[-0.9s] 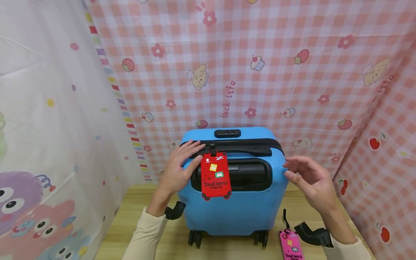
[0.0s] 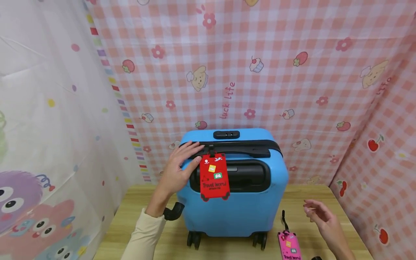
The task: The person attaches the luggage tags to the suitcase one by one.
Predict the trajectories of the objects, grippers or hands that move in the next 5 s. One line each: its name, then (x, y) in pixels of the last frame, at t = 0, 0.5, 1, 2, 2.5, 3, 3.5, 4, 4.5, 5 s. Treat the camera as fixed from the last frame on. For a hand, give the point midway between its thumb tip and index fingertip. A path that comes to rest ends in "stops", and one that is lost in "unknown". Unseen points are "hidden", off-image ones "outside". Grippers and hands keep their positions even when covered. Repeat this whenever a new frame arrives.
pink luggage tag: (290, 248) (290, 248) (290, 248) (288, 248) (287, 248) (290, 247) (290, 246) (292, 245) (293, 243) (294, 235)
right hand: (299, 200) (295, 212) (291, 218) (282, 224) (281, 229) (287, 227) (285, 228) (286, 227) (285, 221) (287, 210)

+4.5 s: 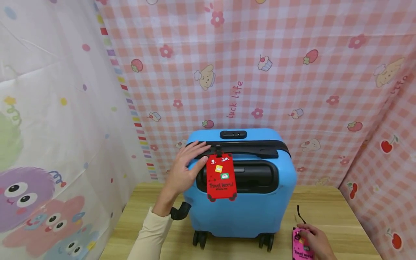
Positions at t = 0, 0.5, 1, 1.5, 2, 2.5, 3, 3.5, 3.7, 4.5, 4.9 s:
pink luggage tag: (301, 246) (302, 237) (300, 224) (306, 215) (306, 202) (308, 195) (304, 196) (290, 203) (287, 207) (274, 217) (272, 217)
right hand: (292, 223) (294, 211) (296, 204) (300, 193) (304, 179) (305, 172) (298, 171) (278, 174) (273, 178) (256, 187) (253, 187)

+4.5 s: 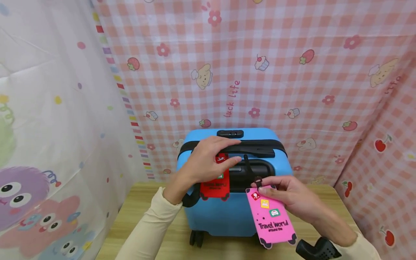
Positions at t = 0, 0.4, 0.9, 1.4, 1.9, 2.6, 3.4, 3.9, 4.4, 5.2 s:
pink luggage tag: (270, 215) (268, 216) (263, 212) (255, 198) (263, 193) (256, 186) (250, 184) (250, 184) (249, 183) (248, 178)
left hand: (237, 151) (243, 154) (241, 152) (241, 151) (240, 151) (238, 149) (240, 145) (238, 142) (235, 141) (235, 140)
right hand: (253, 186) (250, 186) (247, 181) (241, 169) (241, 170) (237, 167) (242, 167) (242, 165) (244, 160) (242, 152)

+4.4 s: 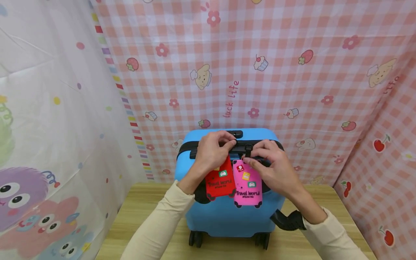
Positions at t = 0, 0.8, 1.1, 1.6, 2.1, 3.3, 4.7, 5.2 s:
right hand: (243, 160) (241, 153) (240, 149) (240, 150) (243, 141) (238, 145) stops

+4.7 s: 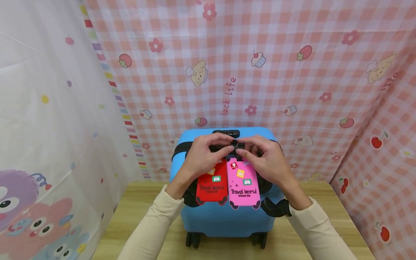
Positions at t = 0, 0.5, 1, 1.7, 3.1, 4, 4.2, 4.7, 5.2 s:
right hand: (235, 146) (236, 147) (236, 145) (238, 144) (235, 147) (239, 141) (241, 139) (241, 141) (239, 145)

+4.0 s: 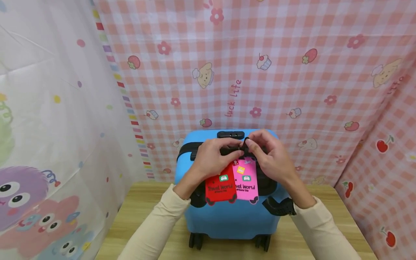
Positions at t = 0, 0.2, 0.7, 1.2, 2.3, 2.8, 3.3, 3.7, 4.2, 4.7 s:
right hand: (245, 142) (246, 140) (246, 142) (244, 146) (241, 147) (240, 148) (240, 146) (240, 147) (240, 151) (240, 150)

